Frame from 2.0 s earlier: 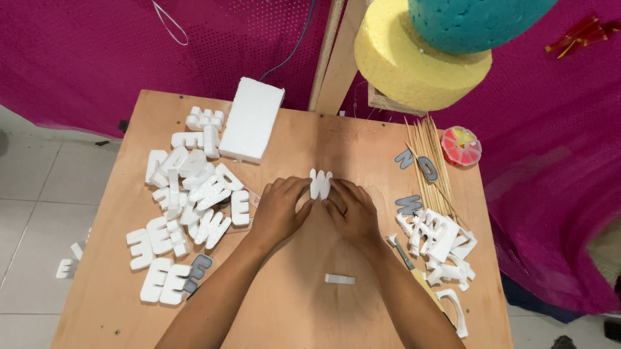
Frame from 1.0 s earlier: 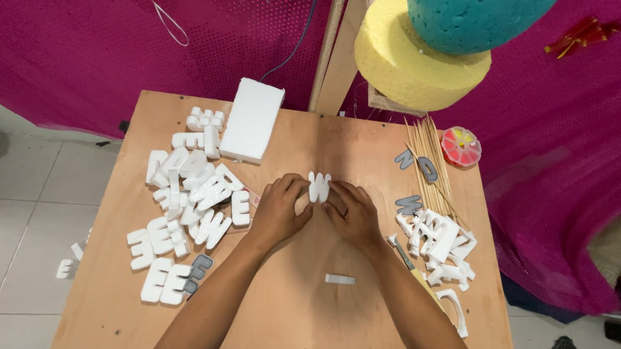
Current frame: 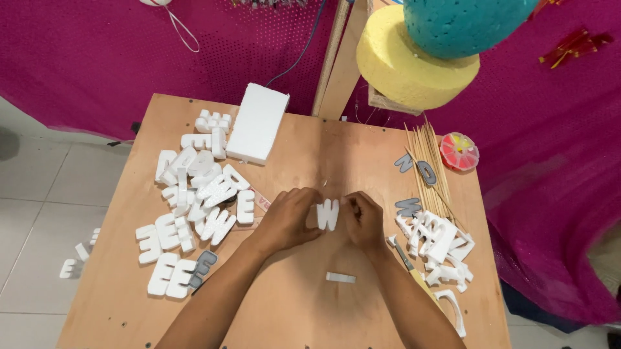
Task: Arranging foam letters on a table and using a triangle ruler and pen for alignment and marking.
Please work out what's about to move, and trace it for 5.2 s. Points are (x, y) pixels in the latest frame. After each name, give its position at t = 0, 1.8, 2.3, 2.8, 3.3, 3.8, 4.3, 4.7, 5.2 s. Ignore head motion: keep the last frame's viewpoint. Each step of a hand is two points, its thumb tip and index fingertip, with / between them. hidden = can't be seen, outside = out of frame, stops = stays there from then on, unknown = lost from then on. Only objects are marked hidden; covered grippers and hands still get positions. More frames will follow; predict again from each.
white foam letter W: (327, 214) (338, 212) (329, 210) (315, 202) (340, 206) stops
left hand: (315, 234)/(321, 205) (334, 226)/(331, 208) (327, 222)/(322, 208) (323, 220)/(307, 205) (328, 235)/(335, 215) (326, 234)/(333, 215) (328, 234)/(326, 194) stops

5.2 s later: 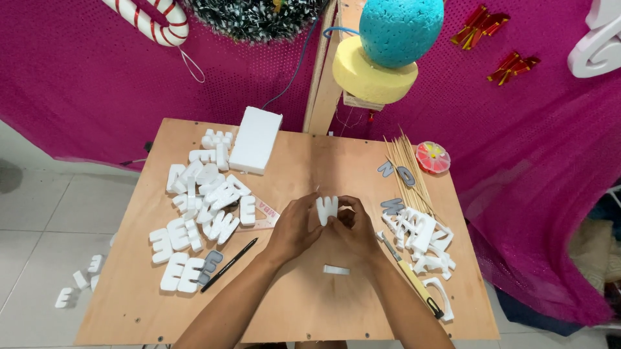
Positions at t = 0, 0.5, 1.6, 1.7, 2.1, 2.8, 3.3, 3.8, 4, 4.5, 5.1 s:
white foam letter W: (327, 208) (320, 210) (315, 202) (315, 202) (316, 201) (316, 196) (317, 195) (315, 193) stops
left hand: (320, 230)/(316, 195) (315, 229)/(312, 206) (311, 221)/(308, 202) (311, 221)/(308, 201) (309, 219)/(309, 199) (310, 215)/(310, 195) (310, 213)/(311, 193) stops
right hand: (330, 222)/(337, 202) (329, 225)/(330, 208) (326, 221)/(324, 206) (326, 221)/(324, 208) (326, 218)/(326, 206) (323, 214)/(325, 202) (323, 212)/(324, 201) (323, 209)/(324, 199) stops

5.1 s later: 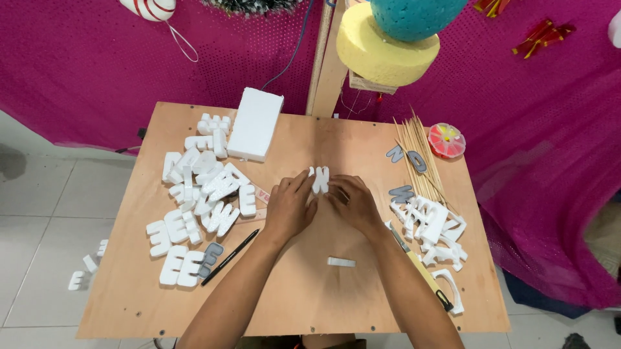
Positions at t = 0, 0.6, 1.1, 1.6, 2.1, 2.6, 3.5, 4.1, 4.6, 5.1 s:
white foam letter W: (319, 179) (319, 179) (318, 179) (318, 179) (318, 182) (318, 196) (330, 214) (353, 210) (340, 201) (201, 220)
left hand: (314, 201)/(314, 177) (313, 201)/(314, 175) (314, 201)/(313, 176) (313, 201)/(313, 177) (312, 203)/(313, 180) (315, 215)/(312, 193) (324, 238)/(329, 205) (339, 235)/(333, 202) (331, 218)/(326, 196) (198, 234)/(177, 212)
right hand: (327, 196)/(328, 184) (328, 196)/(327, 184) (328, 195)/(326, 183) (328, 196)/(327, 185) (328, 200)/(328, 188) (327, 214)/(330, 203) (328, 233)/(336, 202) (356, 213)/(351, 188) (367, 193)/(348, 190) (348, 199)/(334, 202)

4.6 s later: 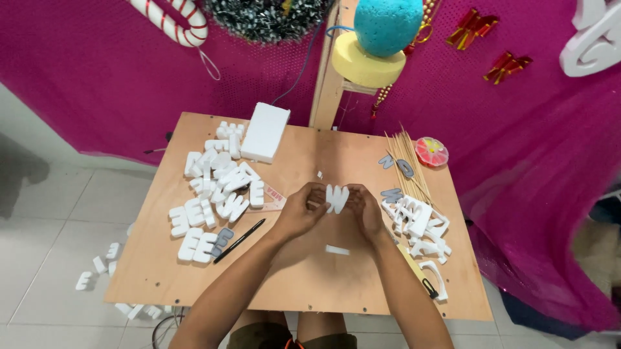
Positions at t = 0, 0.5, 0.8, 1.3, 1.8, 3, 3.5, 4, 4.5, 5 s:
white foam letter W: (337, 199) (215, 207) stops
gray letter W template: (392, 195) (392, 195) (392, 195) (388, 193) (388, 198) (375, 185) stops
left hand: (327, 205)/(324, 188) (216, 212)/(199, 192) (284, 219)/(284, 207) (324, 214)/(332, 207) (322, 220)/(327, 213) (325, 223)/(329, 216) (322, 227)/(329, 219) (276, 162)/(256, 141) (273, 156)/(256, 142) (269, 161)/(268, 155)
right hand: (360, 188)/(343, 187) (343, 193)/(331, 197) (347, 195)/(345, 187) (393, 196)/(388, 187) (393, 208)/(391, 194) (411, 222)/(404, 200) (437, 195)/(439, 183) (375, 221)/(374, 210) (366, 243)/(361, 234) (345, 210)/(340, 204)

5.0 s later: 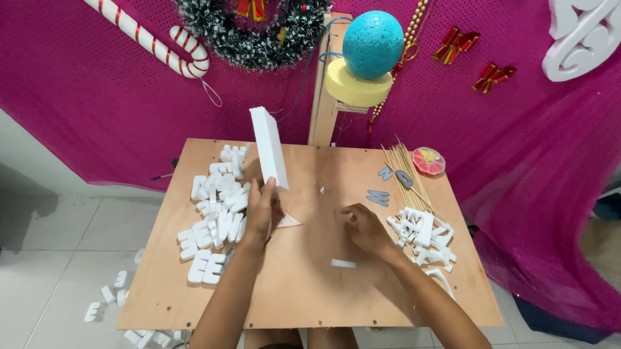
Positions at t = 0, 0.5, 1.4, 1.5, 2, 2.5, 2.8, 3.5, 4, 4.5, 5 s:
white rectangular foam block: (270, 150) (287, 208) (306, 245) (308, 246) (309, 248) (309, 246) (311, 243) (310, 243) (314, 240) (319, 238) (330, 234)
clear triangle ruler: (285, 220) (285, 220) (285, 220) (285, 220) (285, 220) (293, 220) (294, 216) (297, 214) (297, 220) (283, 213) (269, 198)
left hand: (272, 179)/(271, 174) (296, 244)/(274, 224) (322, 297)/(295, 261) (322, 296)/(295, 261) (280, 234)/(284, 216) (277, 220)/(282, 220) (280, 214)/(282, 219) (279, 215)/(284, 218) (285, 215)/(287, 219) (262, 215)/(276, 213) (258, 200)/(268, 197)
right hand: (348, 223)/(342, 217) (316, 263)/(309, 243) (310, 297)/(315, 266) (309, 298)/(318, 265) (315, 295)/(333, 259) (319, 292)/(342, 257) (316, 293)/(329, 262) (303, 297)/(319, 264) (311, 286)/(317, 270) (325, 286)/(333, 272) (331, 282)/(340, 269)

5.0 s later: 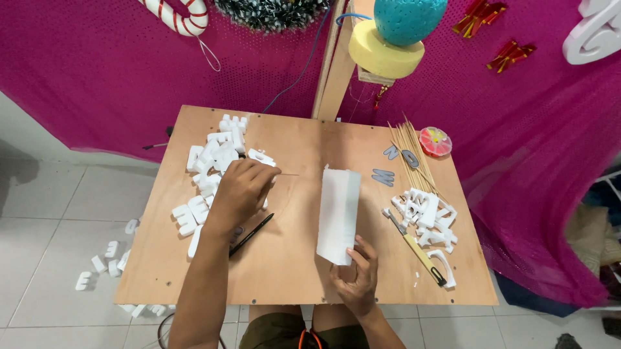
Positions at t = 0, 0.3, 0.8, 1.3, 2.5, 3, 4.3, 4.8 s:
white rectangular foam block: (339, 215) (320, 222) (321, 215) stops
clear triangle ruler: (277, 175) (265, 171) (264, 173) (300, 214) (364, 267) (354, 269) (358, 222) (357, 198)
black pen: (251, 235) (251, 235) (251, 235) (251, 235) (260, 233) (280, 227) (420, 214) (409, 176)
left hand: (265, 177)/(276, 174) (256, 165)/(262, 160) (249, 156)/(247, 147) (272, 188)/(268, 183) (245, 249)/(257, 235) (289, 242)/(301, 235) (323, 209)/(318, 229) (329, 185)/(323, 208)
right hand: (336, 262)/(348, 250) (328, 268)/(334, 253) (325, 263)/(330, 242) (331, 263)/(345, 239) (387, 259)/(380, 251) (375, 255)/(366, 249) (393, 189)/(375, 192) (377, 179)/(384, 177)

